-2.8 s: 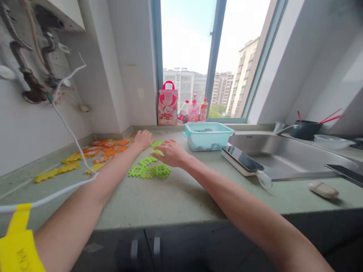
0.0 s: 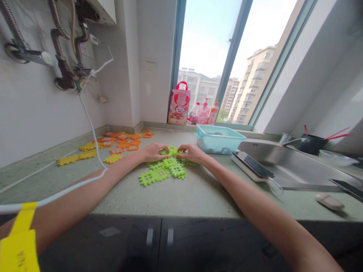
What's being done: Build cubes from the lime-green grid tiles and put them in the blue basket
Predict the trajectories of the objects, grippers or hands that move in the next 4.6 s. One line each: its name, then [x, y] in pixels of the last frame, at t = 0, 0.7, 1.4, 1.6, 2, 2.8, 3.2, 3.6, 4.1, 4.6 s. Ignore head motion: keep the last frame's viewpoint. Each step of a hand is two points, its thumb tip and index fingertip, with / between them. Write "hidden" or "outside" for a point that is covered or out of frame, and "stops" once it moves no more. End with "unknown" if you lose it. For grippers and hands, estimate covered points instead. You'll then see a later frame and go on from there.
lime-green grid tile: [155, 166] [155, 166] [155, 166] [155, 166] [155, 166] [155, 166] [155, 166] [155, 166] [155, 166] [157, 156]
lime-green grid tile: [180, 153] [185, 151] [179, 152] [180, 151] [173, 149] hidden hidden hidden hidden hidden
lime-green grid tile: hidden hidden hidden hidden [181, 162] [184, 158] [173, 150] hidden hidden hidden
left hand: [170, 157]/[170, 154] [162, 158]/[170, 154] [166, 159]/[167, 154] [166, 159]/[167, 153] [167, 159]/[170, 146] [165, 157]/[165, 145] [171, 159]/[170, 147] [166, 159]/[159, 157] [163, 159]/[156, 157] [156, 163]/[151, 157]
right hand: [176, 156]/[177, 153] [184, 155]/[183, 149] [178, 156]/[178, 151] [180, 155]/[180, 149] [175, 156]/[171, 150] [187, 161]/[184, 156] [175, 154]/[174, 151] [182, 155]/[181, 158] [181, 156]/[180, 158] [176, 167]/[176, 163]

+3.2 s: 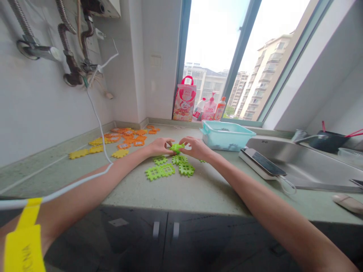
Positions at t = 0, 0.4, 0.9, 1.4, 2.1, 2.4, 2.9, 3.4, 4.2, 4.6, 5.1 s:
lime-green grid tile: [161, 160] [161, 160] [161, 160] [163, 151] [177, 143] hidden hidden hidden hidden hidden hidden
left hand: [176, 154]/[175, 143] [171, 154]/[164, 152] [168, 154]/[161, 153] [161, 158]/[156, 152] [173, 147]/[175, 142] [174, 146]/[175, 141] [167, 144]/[158, 150] [168, 147]/[161, 152] [173, 145]/[167, 126] [169, 143]/[162, 137] [157, 143]/[152, 146]
right hand: [180, 150]/[179, 146] [187, 150]/[187, 153] [186, 152]/[185, 154] [181, 162]/[181, 159] [178, 163]/[176, 160] [176, 163]/[174, 160] [176, 163]/[172, 158] [191, 138]/[185, 143] [179, 153]/[183, 133] [187, 150]/[191, 148] [191, 152]/[194, 157]

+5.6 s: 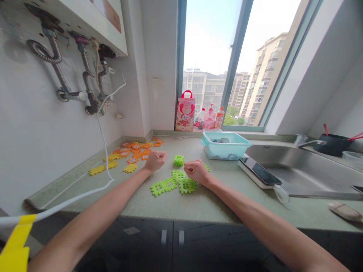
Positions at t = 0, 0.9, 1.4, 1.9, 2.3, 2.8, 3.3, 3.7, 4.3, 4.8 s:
lime-green grid tile: [157, 189] [159, 189] [151, 194] [153, 187] stops
lime-green grid tile: [204, 169] [204, 169] [204, 169] [204, 169] [204, 169] [204, 169] [204, 168] [203, 168] [195, 153] [179, 155]
lime-green grid tile: [177, 175] [177, 175] [177, 175] [177, 175] [181, 174] [173, 158] [174, 153] [178, 154] [180, 157] hidden
lime-green grid tile: hidden hidden [190, 181] [190, 180] [188, 180] [183, 155] hidden hidden hidden hidden
left hand: [164, 156]/[158, 160] [165, 207]/[170, 188] [157, 196]/[152, 186] [159, 187]/[161, 171] [181, 177]/[184, 177] [165, 160]/[167, 158] [169, 156]/[171, 152] [174, 157]/[176, 154] [175, 157]/[178, 155] [175, 173]/[170, 172]
right hand: [188, 169]/[193, 173] [189, 193]/[184, 184] [196, 189]/[191, 180] [196, 188]/[192, 177] [192, 191]/[189, 179] [185, 161]/[185, 157] [184, 156]/[184, 154] [204, 172]/[201, 164] [197, 157]/[195, 152] [182, 159]/[182, 156]

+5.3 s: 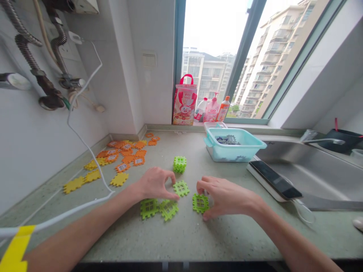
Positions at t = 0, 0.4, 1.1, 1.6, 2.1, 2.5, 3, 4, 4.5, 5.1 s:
lime-green grid tile: [149, 209] [149, 209] [149, 209] [149, 209] [149, 209] [149, 209] [149, 209] [174, 167] [178, 159] hidden
lime-green grid tile: [168, 209] [168, 209] [168, 209] [168, 209] [168, 209] [168, 210] [181, 154] hidden hidden hidden
lime-green grid tile: [200, 202] [200, 194] [183, 156] [178, 159] hidden hidden hidden hidden hidden hidden
lime-green grid tile: [181, 189] [184, 187] [174, 170] [175, 172] [179, 158] hidden hidden hidden hidden hidden
left hand: [177, 198]/[174, 186] [182, 197]/[176, 183] [167, 180]/[171, 165] [170, 181]/[173, 165] [167, 169]/[168, 152] [162, 159]/[165, 157] [165, 160]/[168, 163] [158, 152]/[162, 152] [160, 153]/[165, 156] [156, 151]/[162, 154]
right hand: [207, 220]/[201, 197] [206, 203]/[200, 192] [185, 163]/[183, 157] [182, 180]/[177, 171] [184, 163]/[182, 157] [174, 217]/[166, 206] [183, 160]/[181, 155] [174, 176]/[171, 170] [182, 165]/[180, 158] [174, 171]/[163, 153]

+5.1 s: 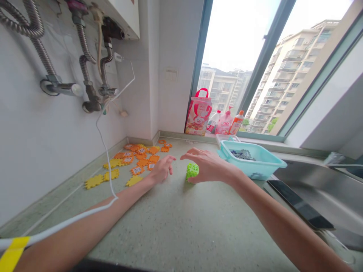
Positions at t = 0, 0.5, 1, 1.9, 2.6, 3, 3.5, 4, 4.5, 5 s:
stack of lime-green grid tiles: [192, 172] [190, 176] [190, 174] [190, 174] [190, 174] [192, 172] [217, 145] [250, 151] [250, 153] [255, 154]
left hand: [172, 157]/[177, 161] [174, 158]/[178, 162] [175, 159]/[179, 163] stops
right hand: [189, 179]/[180, 160] [189, 187]/[179, 170] [191, 181]/[180, 168] [191, 181]/[180, 168] [190, 182]/[181, 172] [193, 178]/[183, 170] [215, 151]/[209, 141] [248, 156]/[244, 150] [246, 160]/[243, 153] [253, 133]/[256, 130]

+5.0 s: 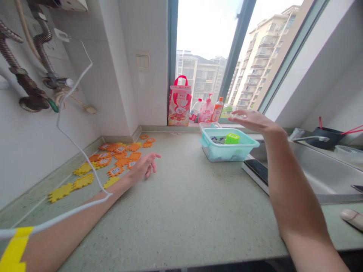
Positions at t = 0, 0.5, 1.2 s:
stack of lime-green grid tiles: [232, 139] [233, 139] [222, 142]
right hand: [228, 119]/[231, 116] [226, 129]/[233, 132] [228, 108]/[224, 106]

